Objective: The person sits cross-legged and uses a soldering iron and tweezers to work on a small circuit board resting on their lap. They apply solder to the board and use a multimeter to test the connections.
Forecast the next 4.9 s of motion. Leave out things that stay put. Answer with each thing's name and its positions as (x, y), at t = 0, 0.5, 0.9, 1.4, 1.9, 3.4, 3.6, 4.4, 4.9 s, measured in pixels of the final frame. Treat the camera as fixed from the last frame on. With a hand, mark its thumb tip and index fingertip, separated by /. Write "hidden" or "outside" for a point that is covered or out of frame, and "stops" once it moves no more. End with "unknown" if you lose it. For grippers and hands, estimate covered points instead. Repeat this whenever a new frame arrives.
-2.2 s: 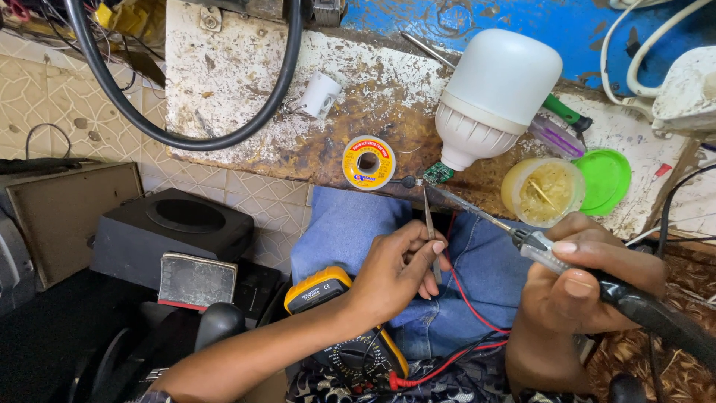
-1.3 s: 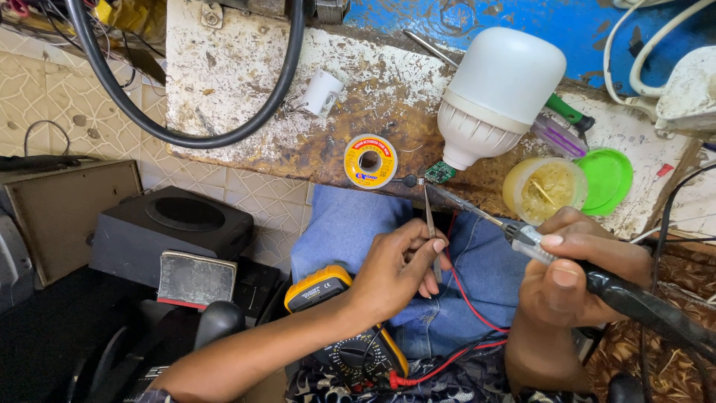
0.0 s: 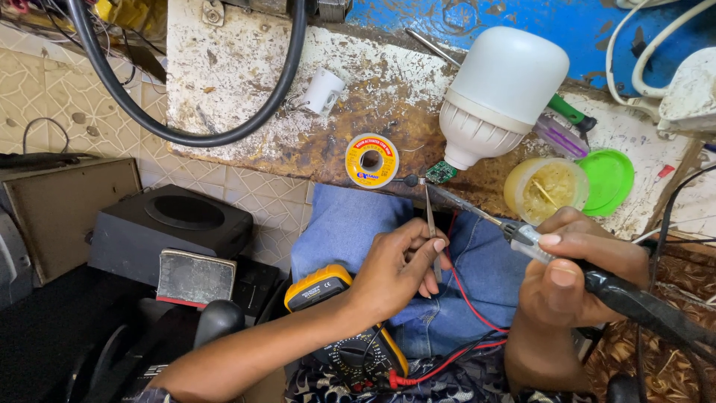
soldering iron: (560, 261) (558, 259) (563, 261) (561, 259) (562, 258) (587, 214) (583, 205) (576, 201) (576, 201)
right hand: (568, 265)/(566, 246) (564, 262)/(563, 242) (570, 264)/(575, 245) (566, 261)/(567, 242) (569, 261)/(566, 240) (619, 206)/(606, 210) (611, 199)/(598, 200) (599, 198)/(590, 195) (598, 200)/(589, 197)

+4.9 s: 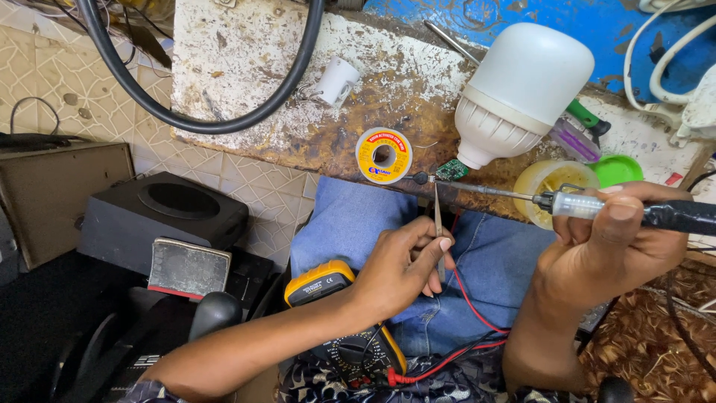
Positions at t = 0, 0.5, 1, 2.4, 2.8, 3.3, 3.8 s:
soldering iron: (594, 207) (592, 209) (599, 225) (581, 246) (583, 246) (589, 247) (592, 248)
right hand: (620, 207)/(606, 203) (621, 208)/(606, 206) (630, 226)/(616, 219) (599, 238)/(605, 239) (602, 236)/(609, 241) (610, 242)/(613, 241) (614, 244)/(611, 243)

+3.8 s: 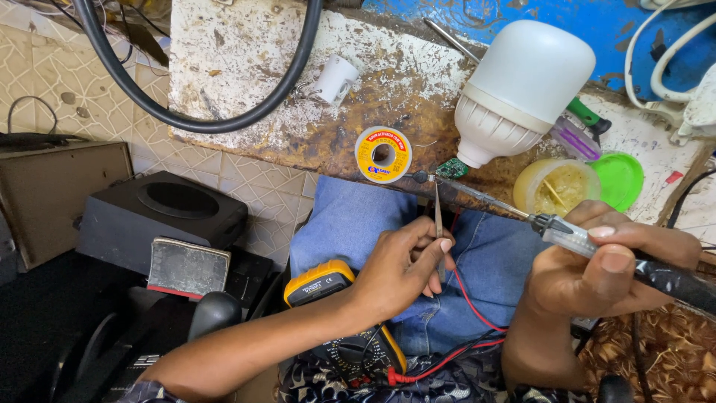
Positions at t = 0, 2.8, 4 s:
metal tweezers: (439, 227) (242, 85) (242, 85)
green plastic lid: (615, 182) (615, 182) (655, 170)
left hand: (449, 243)/(446, 255) (413, 219)/(438, 199) (431, 205)/(442, 173)

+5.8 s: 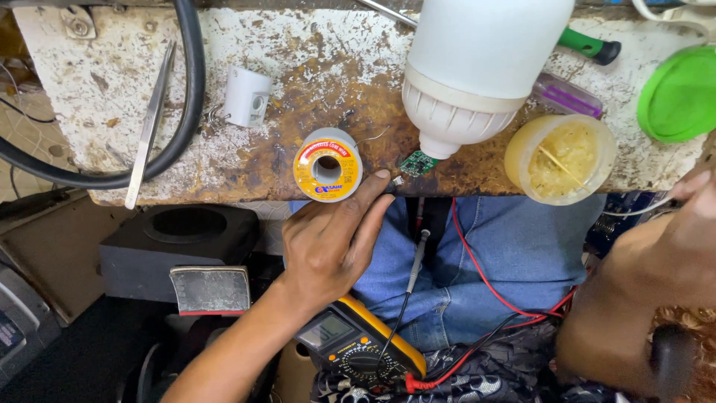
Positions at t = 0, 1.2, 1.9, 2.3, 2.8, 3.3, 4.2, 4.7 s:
right hand: outside/(685, 205) (428, 185)/(418, 176) (427, 188)/(416, 178) (428, 186)/(415, 176) (427, 187)/(415, 178) (430, 185)/(412, 178) (426, 188)/(413, 178) (432, 184)/(412, 178)

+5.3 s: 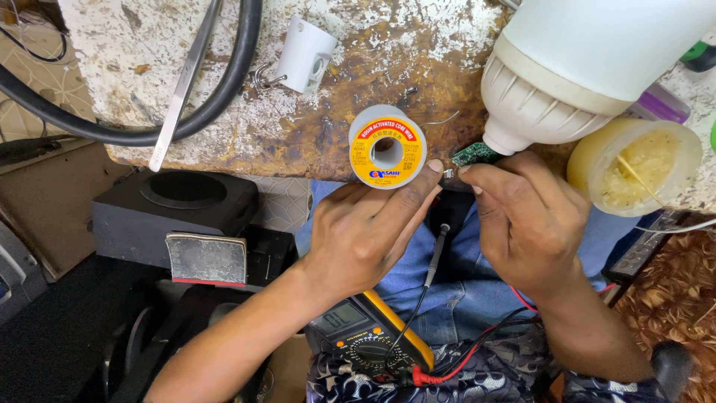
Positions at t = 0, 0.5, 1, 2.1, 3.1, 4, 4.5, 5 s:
small black and silver electronic component: (446, 174) (447, 173) (447, 173) (447, 174) (447, 181) (450, 196) (447, 193) (446, 202)
left hand: (432, 196)/(434, 165) (432, 196)/(434, 165) (432, 196)/(434, 165) (431, 197)/(435, 166) (434, 199)/(437, 175) (438, 208)/(448, 197) (432, 209)/(440, 204) (440, 219)/(438, 218)
right hand: (486, 184)/(467, 172) (485, 184)/(469, 172) (485, 184)/(469, 172) (484, 185)/(468, 174) (533, 192)/(523, 171) (541, 189)/(515, 177) (528, 188)/(530, 181) (457, 212)/(455, 201)

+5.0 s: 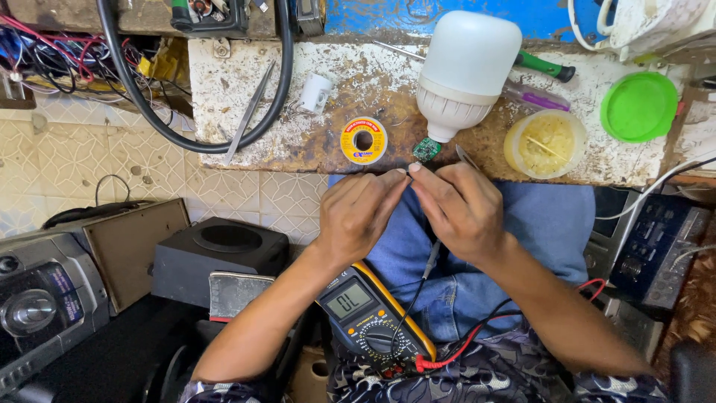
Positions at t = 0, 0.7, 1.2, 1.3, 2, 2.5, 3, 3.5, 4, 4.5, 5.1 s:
small green circuit board: (426, 149) (426, 149) (429, 150) (429, 150) (434, 152) (435, 152) (435, 153) (435, 153) (444, 152) (448, 154) (453, 162)
left hand: (405, 184)/(402, 181) (408, 179)/(415, 163) (406, 180)/(412, 144) (407, 182)/(413, 144) (411, 189)/(421, 148) (412, 188)/(423, 149) (408, 184)/(420, 147) (413, 174)/(424, 148) (434, 167)/(444, 151) (437, 168)/(445, 160) (439, 173)/(447, 173)
right hand: (418, 181)/(412, 169) (424, 166)/(429, 155) (436, 153)/(436, 150) (437, 152)/(438, 146) (443, 148)/(445, 144) (444, 148)/(447, 143) (444, 148)/(447, 143) (448, 151)/(451, 146) (454, 151)/(457, 149) (462, 155)/(465, 148) (460, 164)/(465, 142)

